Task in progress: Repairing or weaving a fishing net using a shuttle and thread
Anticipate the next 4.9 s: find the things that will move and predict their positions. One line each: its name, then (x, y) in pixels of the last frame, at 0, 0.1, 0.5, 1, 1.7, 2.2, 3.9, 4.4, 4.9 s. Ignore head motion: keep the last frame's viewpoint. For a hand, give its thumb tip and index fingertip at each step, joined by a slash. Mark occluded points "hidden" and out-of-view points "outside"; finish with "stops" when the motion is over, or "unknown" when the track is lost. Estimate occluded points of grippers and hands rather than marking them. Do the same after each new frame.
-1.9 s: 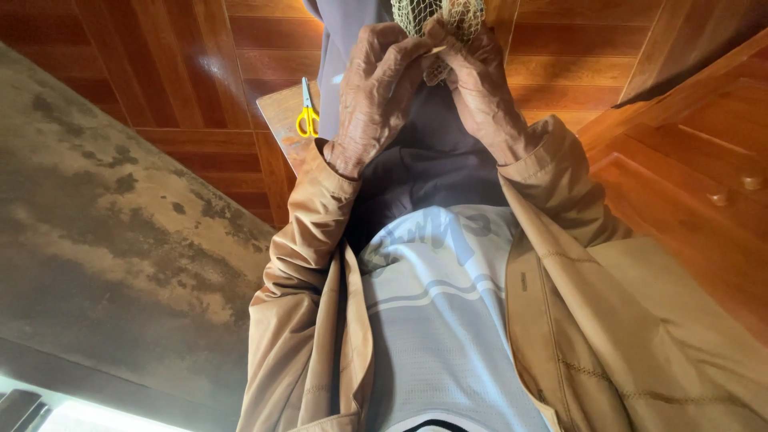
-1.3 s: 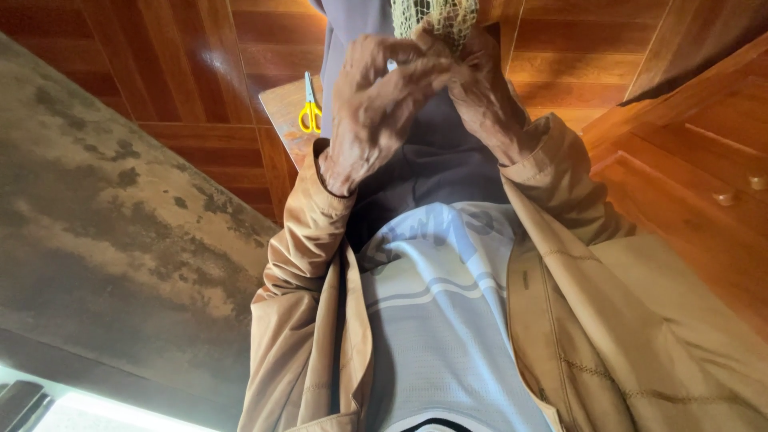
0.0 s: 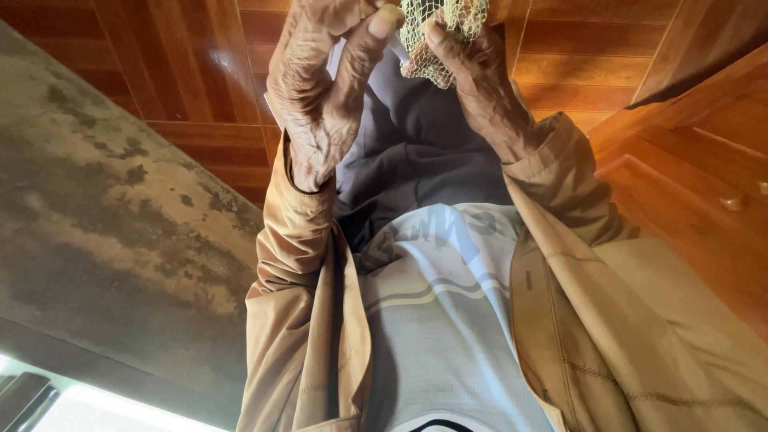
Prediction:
slim netting shuttle with white thread: (395, 43) (394, 43) (396, 40) (392, 41) (389, 63) (395, 72) (351, 45) (382, 58) hidden
left hand: (389, 27)/outside (395, 29)/outside (396, 24)/outside (382, 25)/outside (393, 15)/(398, 20) (385, 37)/(396, 32) outside/(374, 29) outside/(419, 33) outside/(426, 31)
right hand: (428, 27)/outside (427, 27)/outside (433, 26)/outside (440, 19)/outside (458, 12)/outside (463, 7)/outside (445, 31)/outside (418, 71)/(438, 11) (412, 71)/(435, 25)

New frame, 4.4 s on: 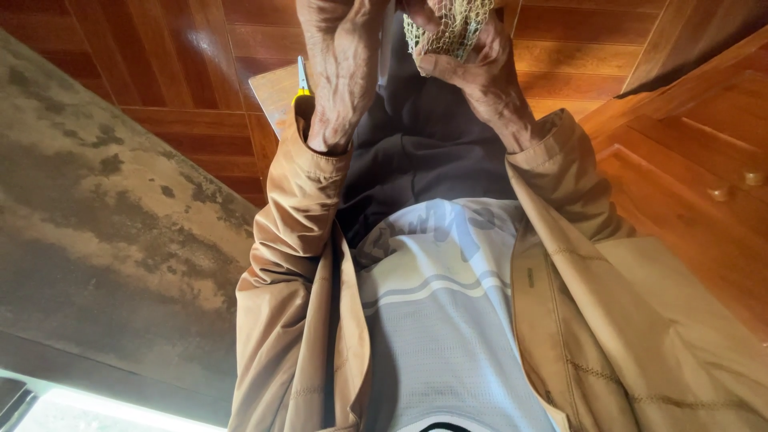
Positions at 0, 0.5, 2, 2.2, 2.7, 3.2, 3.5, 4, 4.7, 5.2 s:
slim netting shuttle with white thread: (385, 46) hidden (361, 61) (363, 71) (368, 72) (370, 71) (369, 71) (372, 72) hidden hidden
left hand: outside/(425, 19) outside/(433, 18) (383, 54)/(386, 35) (397, 52)/(400, 27) (402, 51)/(405, 34) (410, 52)/(415, 35) (408, 51)/(413, 35) (408, 53)/(412, 40) (412, 54)/(419, 38) (407, 54)/(411, 41)
right hand: (418, 59)/outside (412, 60)/(438, 10) (454, 8)/outside (449, 12)/(448, 2) (447, 19)/(450, 6) (442, 18)/(453, 7) (442, 19)/outside (443, 21)/outside (443, 18)/outside (442, 16)/outside

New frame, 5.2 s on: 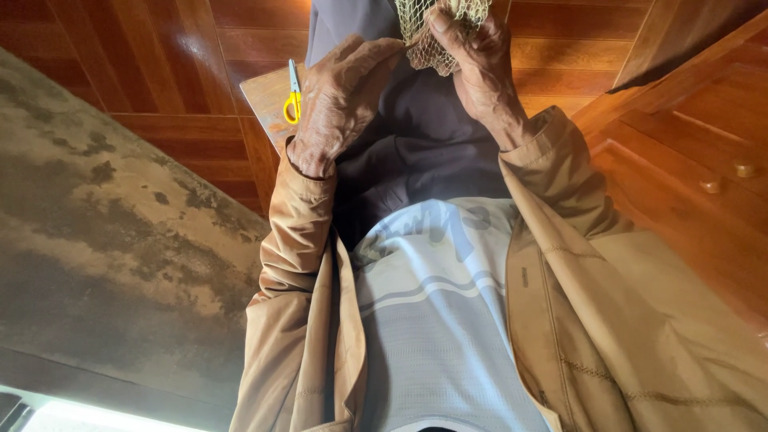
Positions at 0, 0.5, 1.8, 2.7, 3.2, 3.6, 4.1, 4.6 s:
pale green fishing net: (438, 29) (438, 29) (441, 25) (436, 23) (435, 13) (421, 8) (426, 12) (416, 12)
slim netting shuttle with white thread: hidden hidden (371, 77) (377, 63) (404, 38) (388, 38) (361, 37) (370, 91)
left hand: (397, 59)/(401, 45) (408, 59)/(411, 41) (415, 50)/(413, 38) (400, 59)/(398, 43) (396, 28)/(396, 18) (473, 35)/(479, 23) (299, 51)/(311, 35) (329, 45)/(333, 35)
right hand: (431, 19)/outside (432, 20)/outside (435, 19)/outside (431, 22)/(433, 1) (419, 41)/(413, 21) (409, 45)/(412, 53) (408, 33)/(417, 21) (407, 33)/(413, 28)

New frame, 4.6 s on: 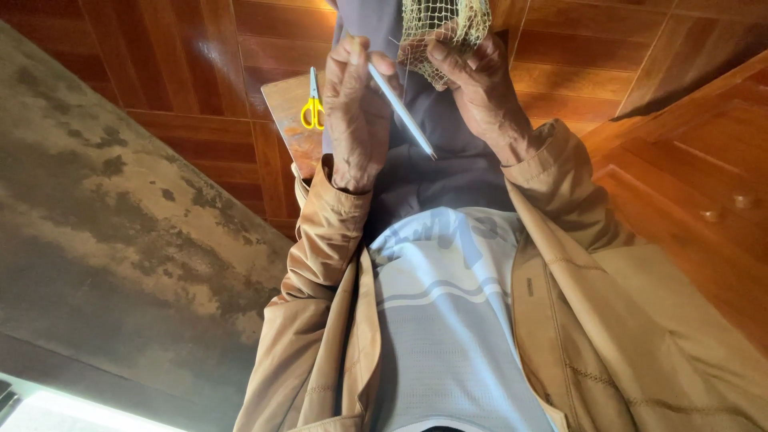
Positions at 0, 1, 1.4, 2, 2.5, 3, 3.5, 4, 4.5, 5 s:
pale green fishing net: (442, 31) (454, 28) (458, 30) (460, 31) (459, 32) (460, 35) stops
slim netting shuttle with white thread: (395, 101) (423, 103) (430, 106) (406, 105) (408, 82) (412, 79) (415, 78) (420, 76) stops
left hand: (361, 55)/(365, 46) (412, 69)/(416, 70) (424, 71)/(423, 76) (418, 67)/(421, 69) (419, 64)/(419, 69) (420, 66)/(419, 71) (425, 65)/(422, 70) stops
right hand: (432, 50)/(437, 45) (444, 39)/(424, 39) (450, 43)/(439, 39) (455, 44)/(469, 63) (454, 42)/(460, 29) stops

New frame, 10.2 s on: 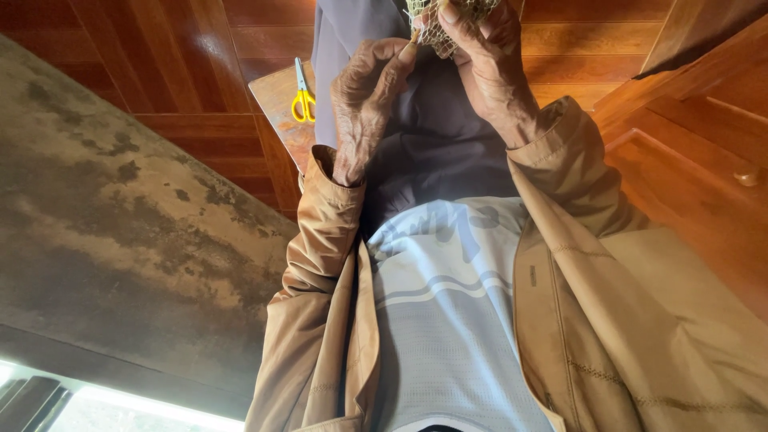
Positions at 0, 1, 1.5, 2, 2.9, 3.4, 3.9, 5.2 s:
slim netting shuttle with white thread: (407, 53) (405, 52) (403, 47) (405, 46) (372, 77) (370, 76) (367, 77) hidden
right hand: (443, 8)/(437, 2) (441, 8)/(428, 12) (440, 8)/(429, 8) (440, 10)/outside (437, 9)/outside (436, 8)/outside (431, 14)/outside (416, 36)/outside

